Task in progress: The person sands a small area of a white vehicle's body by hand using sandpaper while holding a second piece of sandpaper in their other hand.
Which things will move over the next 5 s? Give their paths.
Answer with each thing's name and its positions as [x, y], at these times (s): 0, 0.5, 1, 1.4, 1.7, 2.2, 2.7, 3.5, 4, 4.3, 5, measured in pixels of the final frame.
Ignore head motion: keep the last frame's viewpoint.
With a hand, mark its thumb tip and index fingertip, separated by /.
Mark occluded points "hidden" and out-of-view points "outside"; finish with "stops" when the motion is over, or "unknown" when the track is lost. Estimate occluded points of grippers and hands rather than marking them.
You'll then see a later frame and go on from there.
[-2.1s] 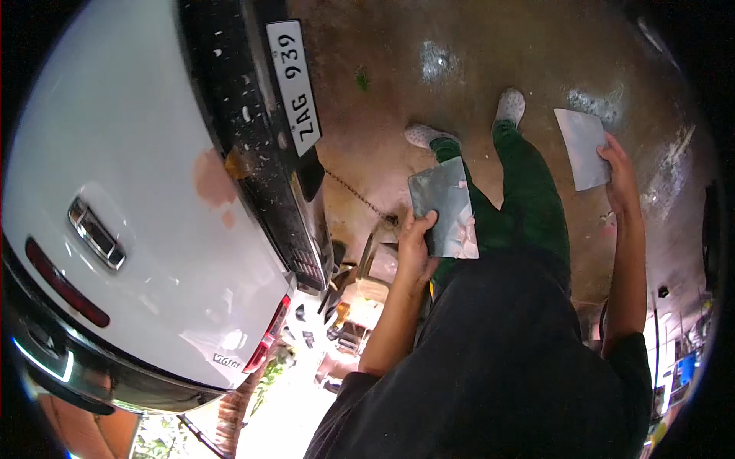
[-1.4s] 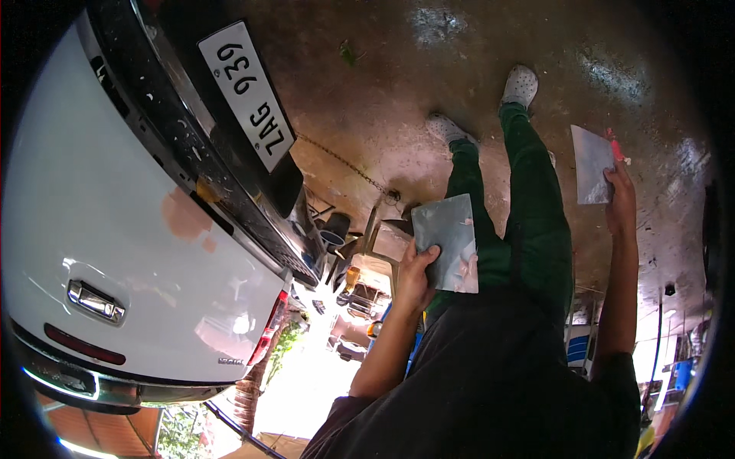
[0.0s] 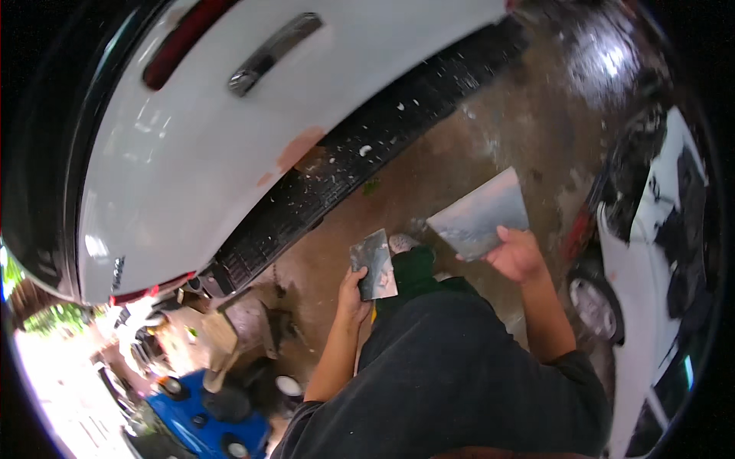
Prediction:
dark metal putty spreader: [373, 265] [342, 275] [419, 280] [497, 272] [519, 259] [519, 246] [515, 243] [510, 243] [509, 241] [507, 241] [504, 236]
light gray metal putty spreader: [482, 215] [355, 193] [300, 186] [296, 156] [294, 133] [294, 134] [296, 131] [285, 141] [282, 139] [274, 138] [280, 148]
left hand: [366, 269]/[369, 256] [339, 285]/[334, 273] [424, 290]/[415, 288] [503, 280]/[499, 276] [526, 267]/[523, 262] [526, 254]/[522, 248] [523, 252]/[518, 247] [517, 252]/[513, 247] [517, 250]/[514, 246] [515, 250]/[511, 245] [512, 246]/[509, 242]
right hand: [501, 224]/[485, 202] [380, 112]/[324, 171] [307, 138]/[274, 190] [322, 129]/[314, 155] [311, 111]/[311, 122] [310, 112]/[314, 120] [311, 111]/[312, 118] [297, 118]/[301, 132] [295, 118]/[298, 128] [287, 117]/[286, 125] [288, 125]/[287, 143]

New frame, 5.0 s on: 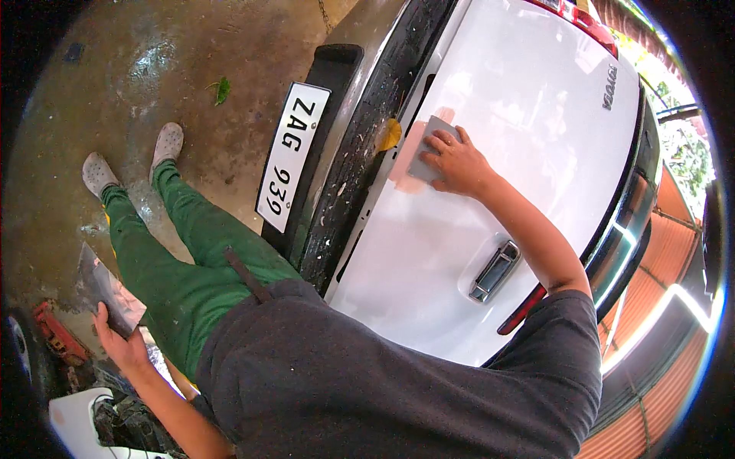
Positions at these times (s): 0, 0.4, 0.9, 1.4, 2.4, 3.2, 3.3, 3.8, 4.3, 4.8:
dark metal putty spreader: [109, 290] [118, 285] [140, 275] [141, 276] [139, 276] [136, 279] [135, 278] [131, 284] stops
light gray metal putty spreader: [433, 149] [438, 150] [439, 144] [438, 133] [442, 148] [440, 154] [446, 157] [435, 156] [428, 155] [454, 168]
left hand: [100, 307]/[99, 294] [107, 301]/[106, 288] [128, 289]/[124, 272] [126, 289]/[123, 273] [124, 290]/[122, 273] [121, 291]/[118, 276] [121, 291]/[118, 273] [118, 299]/[115, 280] stops
right hand: [438, 182]/[426, 156] [442, 182]/[433, 159] [449, 175]/[435, 152] [450, 162]/[433, 139] [449, 183]/[435, 163] [443, 186]/[430, 170] [447, 189]/[435, 174] [436, 188]/[420, 169] [429, 183]/[417, 168] [451, 203]/[446, 187]

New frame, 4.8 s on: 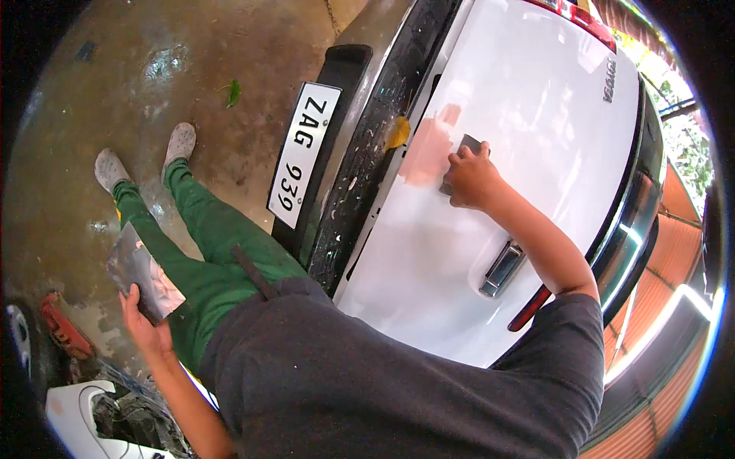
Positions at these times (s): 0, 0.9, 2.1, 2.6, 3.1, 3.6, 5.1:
dark metal putty spreader: [145, 273] [143, 274] [141, 277] [76, 297] hidden hidden [404, 170]
light gray metal putty spreader: [462, 163] [426, 168] [457, 158] [371, 319] outside [602, 64] [403, 331]
left hand: [130, 286]/[130, 271] [129, 288]/[126, 271] [127, 291]/[125, 273] [57, 321]/[58, 288] unknown
right hand: [460, 198]/[455, 182] [425, 197]/[416, 184] [444, 186]/[450, 170] [409, 345]/[340, 289] [334, 449]/outside [557, 108]/[621, 62] [381, 358]/[415, 309]

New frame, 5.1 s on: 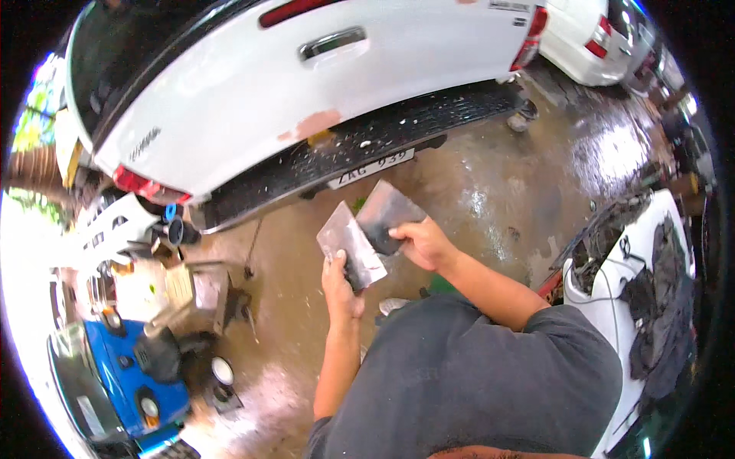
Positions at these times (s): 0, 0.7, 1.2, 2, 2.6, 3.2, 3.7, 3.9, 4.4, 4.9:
dark metal putty spreader: [351, 246] [478, 234] [527, 246] [535, 254] [553, 274] [470, 236] [469, 236] [475, 238] [490, 237] [498, 239]
light gray metal putty spreader: [389, 216] [516, 249] [546, 274] [556, 270] [567, 238] [516, 247] [491, 256] [497, 249] [510, 238] [517, 231]
left hand: [340, 254]/[342, 243] [471, 238]/[466, 226] [530, 255]/[518, 242] [533, 263]/[525, 249] [555, 270]/[545, 261] [470, 231]/[466, 235] [470, 233]/[466, 236] [475, 235]/[472, 238] [492, 234]/[487, 238] [499, 235]/[494, 241]
right hand: [394, 233]/[383, 208] [517, 273]/[516, 255] [546, 291]/[539, 283] [558, 280]/[559, 264] [574, 229]/[564, 218] [521, 246]/[518, 247] [497, 254]/[494, 257] [502, 246]/[498, 251] [517, 236]/[512, 241] [523, 229]/[518, 234]

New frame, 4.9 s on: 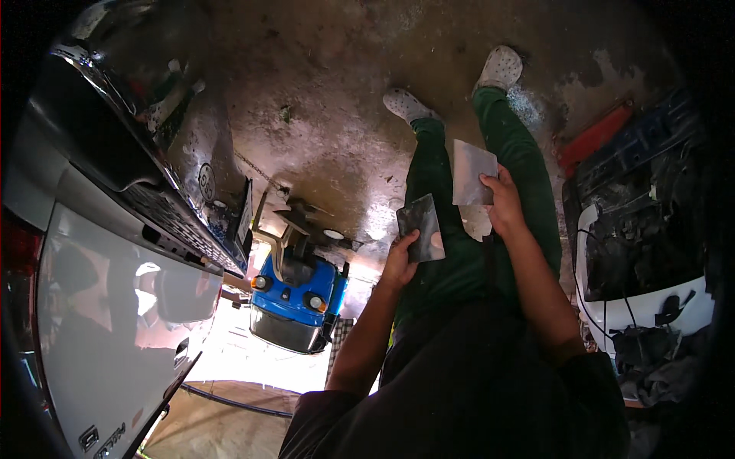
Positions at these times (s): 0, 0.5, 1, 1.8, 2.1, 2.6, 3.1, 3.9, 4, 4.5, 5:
dark metal putty spreader: [420, 229] [406, 226] [358, 236] outside hidden hidden hidden hidden hidden hidden hidden
light gray metal putty spreader: [474, 173] [465, 172] [480, 228] outside hidden hidden hidden hidden hidden hidden hidden
left hand: [418, 232]/[420, 223] [401, 229]/[405, 220] [348, 248]/[350, 222] outside unknown
right hand: [483, 175]/[484, 163] [474, 178]/[474, 164] [494, 241]/[513, 208] outside unknown

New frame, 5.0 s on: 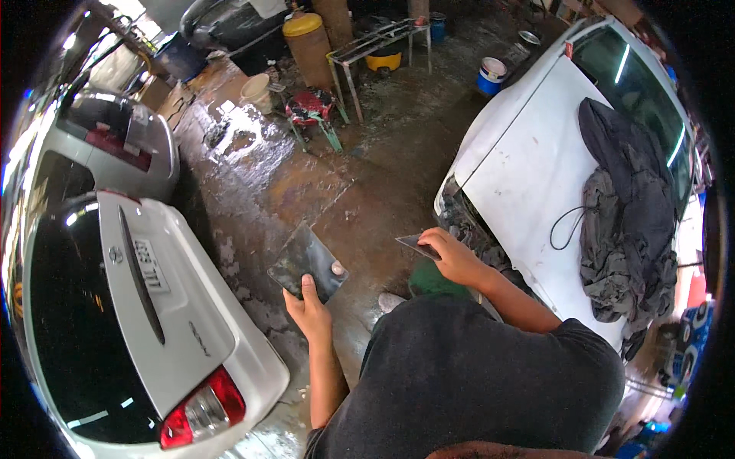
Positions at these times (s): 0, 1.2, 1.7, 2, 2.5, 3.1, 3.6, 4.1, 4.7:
dark metal putty spreader: [308, 265] [309, 70] [294, 40] [288, 39] [289, 30] [301, 16] [292, 13] [290, 33] [300, 53]
light gray metal putty spreader: [419, 247] [389, 84] [361, 46] [350, 43] [326, 22] [318, 10] [323, 9] [339, 37] [347, 60]
left hand: [306, 276]/[301, 269] [304, 69]/[304, 75] [289, 40]/[290, 44] [283, 38]/[283, 43] [286, 29]/[285, 33] [300, 15]/[299, 19] [293, 12]/[291, 16] [291, 31]/[287, 36] [299, 51]/[295, 57]
right hand: [435, 256]/[424, 243] [399, 91]/[391, 81] [369, 48]/[364, 44] [359, 44]/[354, 40] [331, 19]/[331, 19] [319, 7]/[316, 9] [324, 6]/[320, 9] [341, 33]/[337, 33] [351, 56]/[348, 55]

